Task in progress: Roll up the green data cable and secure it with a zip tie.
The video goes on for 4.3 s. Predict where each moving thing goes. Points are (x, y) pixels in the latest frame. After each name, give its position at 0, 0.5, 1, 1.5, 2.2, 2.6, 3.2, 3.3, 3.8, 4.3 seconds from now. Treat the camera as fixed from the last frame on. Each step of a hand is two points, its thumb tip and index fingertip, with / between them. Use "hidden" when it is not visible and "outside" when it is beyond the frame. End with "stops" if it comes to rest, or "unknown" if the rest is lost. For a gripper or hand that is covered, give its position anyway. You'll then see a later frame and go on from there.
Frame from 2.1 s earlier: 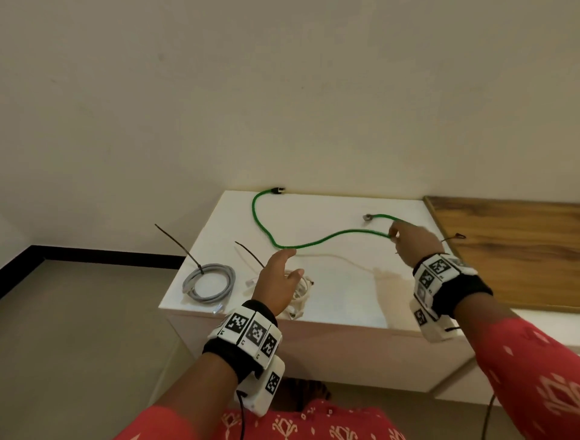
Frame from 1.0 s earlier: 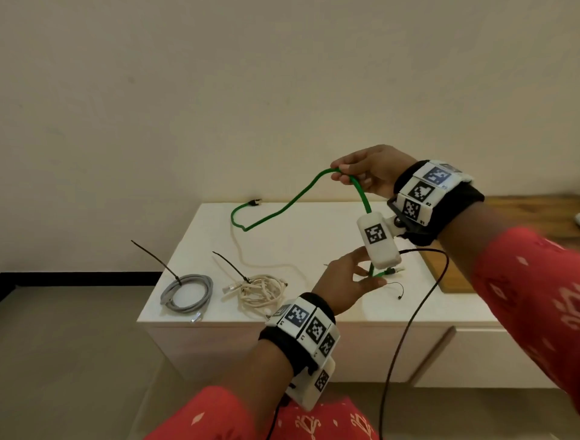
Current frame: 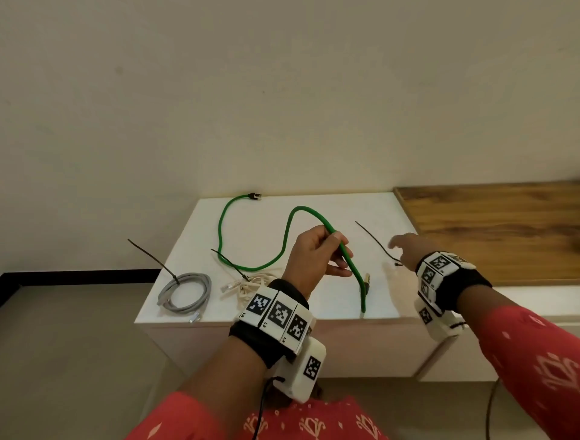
green data cable: (295, 210) (297, 179) (359, 273) (373, 264) (304, 317) (369, 333) (384, 289) (395, 271) (398, 290) (371, 370)
black zip tie: (379, 243) (445, 308) stops
left hand: (339, 233)/(348, 244) (352, 196)/(361, 205) (420, 244)/(399, 222) (346, 286)/(356, 299) (380, 384)/(377, 365) (385, 366)/(361, 346) (316, 314)/(333, 342) (325, 332)/(339, 349) (406, 398)/(400, 355) (389, 385)/(334, 365)
right hand: (401, 258)/(390, 252) (442, 269)/(436, 290) outside/(519, 310) (486, 215)/(477, 249) (406, 265)/(401, 293) (357, 330)/(370, 360) (429, 261)/(449, 306) (452, 241)/(476, 280) (381, 345)/(379, 337) (356, 347)/(371, 398)

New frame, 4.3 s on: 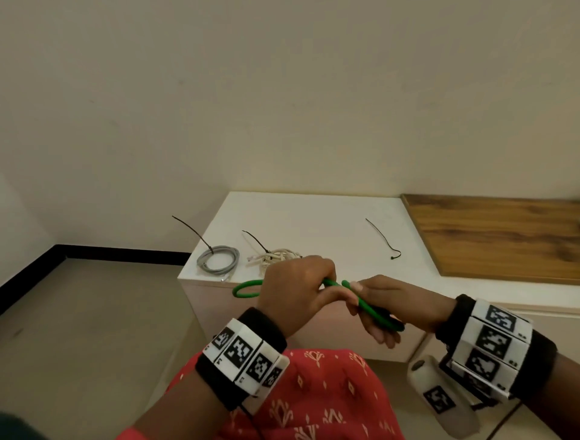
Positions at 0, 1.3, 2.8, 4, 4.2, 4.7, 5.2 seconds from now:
green data cable: (352, 292) (390, 244) (386, 248) (362, 298) (354, 300) (347, 296) (339, 288)
left hand: (361, 297)/(327, 290) (358, 306)/(353, 297) (373, 308)/(372, 281) (388, 309)/(351, 238) (369, 290)/(342, 262) (326, 260)/(332, 263) (321, 266)/(330, 268)
right hand: (343, 277)/(351, 314) (372, 229)/(369, 244) (409, 212)/(386, 232) (343, 257)/(326, 310) (346, 247)/(328, 304) (338, 267)/(335, 261) (329, 256)/(328, 263)

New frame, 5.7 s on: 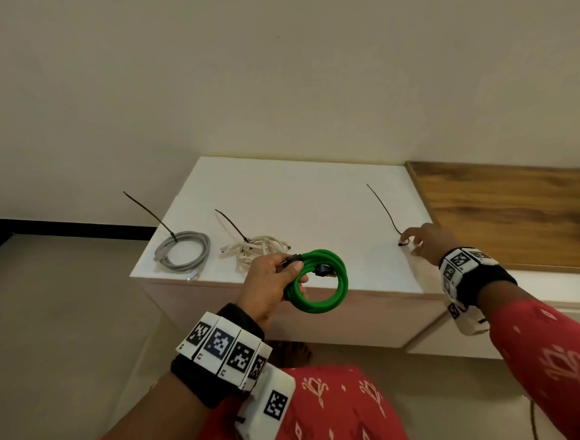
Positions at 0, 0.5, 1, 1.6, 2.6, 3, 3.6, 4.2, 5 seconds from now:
green data cable: (316, 281) (300, 275) (271, 282) (260, 298) (266, 297) (261, 303) (221, 300) (213, 310) (212, 316)
black zip tie: (387, 213) (367, 240) (304, 347) (253, 307) (268, 360) (274, 390) (138, 376) (183, 353) (183, 361)
left hand: (300, 262)/(308, 260) (282, 258)/(292, 254) (265, 267)/(273, 257) (246, 284)/(254, 269) (242, 294)/(243, 262) (240, 301)/(256, 280) (190, 273)/(214, 264) (184, 275)/(211, 267) (181, 278)/(210, 269)
right hand: (414, 251)/(404, 244) (365, 243)/(370, 246) (271, 269)/(278, 293) (276, 297)/(275, 325) (254, 316)/(245, 322) (260, 316)/(250, 309) (199, 371)/(185, 370) (219, 321)/(213, 342) (219, 322)/(210, 347)

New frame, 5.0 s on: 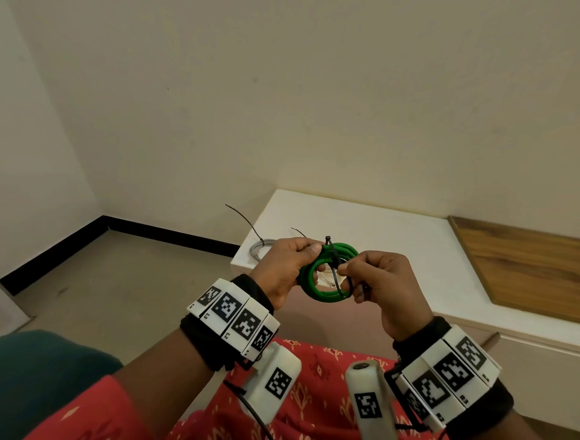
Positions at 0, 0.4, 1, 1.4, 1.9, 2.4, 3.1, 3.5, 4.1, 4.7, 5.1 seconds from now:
green data cable: (329, 272) (328, 273) (329, 273) (330, 271) (320, 271) (320, 269) (323, 273) (326, 299) (328, 301) (297, 300) (308, 293)
black zip tie: (335, 275) (335, 275) (334, 277) (335, 273) (326, 278) (325, 278) (336, 273) (354, 249) (355, 222) (298, 245) (306, 264)
left hand: (317, 245)/(330, 245) (317, 247)/(330, 247) (320, 247)/(332, 245) (322, 243)/(333, 241) (314, 244)/(325, 241) (311, 242)/(324, 242) (324, 250)/(336, 242) (328, 272)/(338, 267) (325, 268)/(341, 266) (300, 271)/(310, 269) (313, 268)/(324, 261)
right hand: (342, 269)/(341, 277) (341, 267)/(342, 275) (345, 269)/(342, 275) (347, 264)/(345, 272) (334, 257)/(327, 265) (331, 259)/(326, 267) (335, 241)/(336, 247) (369, 209)/(365, 216) (344, 230)/(334, 236) (302, 257)/(287, 257) (307, 270)/(295, 273)

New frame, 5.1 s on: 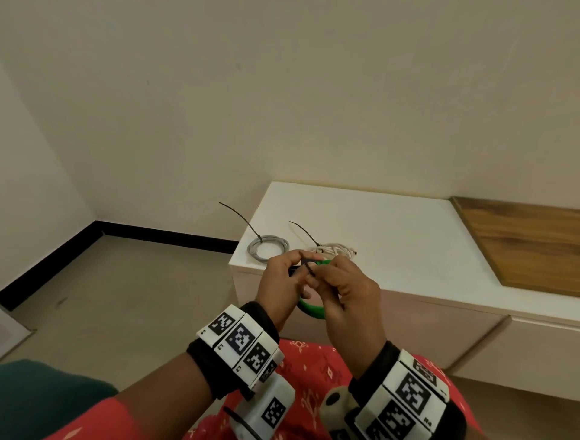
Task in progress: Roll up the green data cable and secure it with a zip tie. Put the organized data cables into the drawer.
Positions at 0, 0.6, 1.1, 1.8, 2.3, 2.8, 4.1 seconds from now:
green data cable: (313, 295) (371, 268) (390, 262) stops
black zip tie: (308, 267) (362, 209) (383, 228) (385, 237) stops
white drawer: (394, 321) (394, 321) (394, 321) (394, 321) (394, 321) (357, 321) (348, 344)
left hand: (316, 268)/(328, 260) (358, 241)/(358, 244) (376, 243)/(365, 243) (286, 236)/(289, 233) (256, 276)/(231, 264) (240, 270)/(227, 276) (314, 260)/(307, 238)
right hand: (310, 273)/(298, 278) (388, 262)/(388, 248) (408, 258)/(404, 252) (377, 290)/(378, 290) (354, 327)/(346, 303) (391, 305)/(381, 301) (402, 280)/(402, 277)

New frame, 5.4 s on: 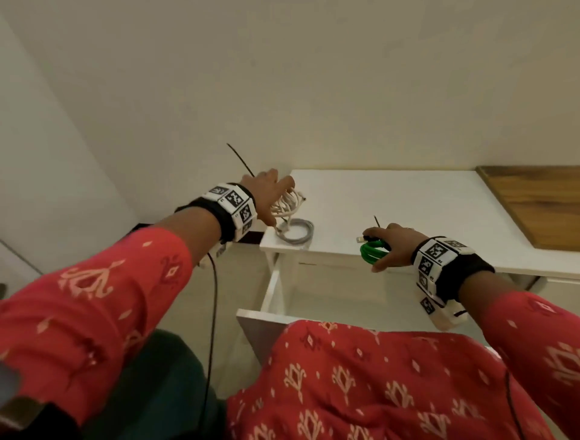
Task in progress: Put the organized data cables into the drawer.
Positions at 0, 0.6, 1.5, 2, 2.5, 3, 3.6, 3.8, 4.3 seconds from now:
green data cable: (374, 251) (348, 288) (341, 319) (344, 326) (352, 327) stops
black zip tie: (377, 223) (332, 248) (340, 292) (345, 296) (348, 300) stops
white cable bundle: (286, 203) (316, 281) (322, 331) stops
grey coiled cable: (295, 231) (295, 231) (295, 231) (295, 231) (295, 231) (295, 231) (288, 232) (291, 234) (361, 281)
left hand: (274, 226)/(288, 187) (304, 298)/(313, 265) (306, 337)/(311, 314) (326, 344)/(327, 299) (321, 327)/(325, 292) (325, 294)/(323, 275) (319, 281)/(308, 269) (321, 285)/(309, 272) (335, 292)/(323, 280)
right hand: (368, 271)/(363, 234) (349, 306)/(333, 276) (345, 338)/(336, 308) (344, 348)/(340, 313) (342, 316)/(343, 297) (337, 269)/(334, 264) (289, 250)/(286, 221) (295, 248)/(290, 223) (361, 297)/(346, 263)

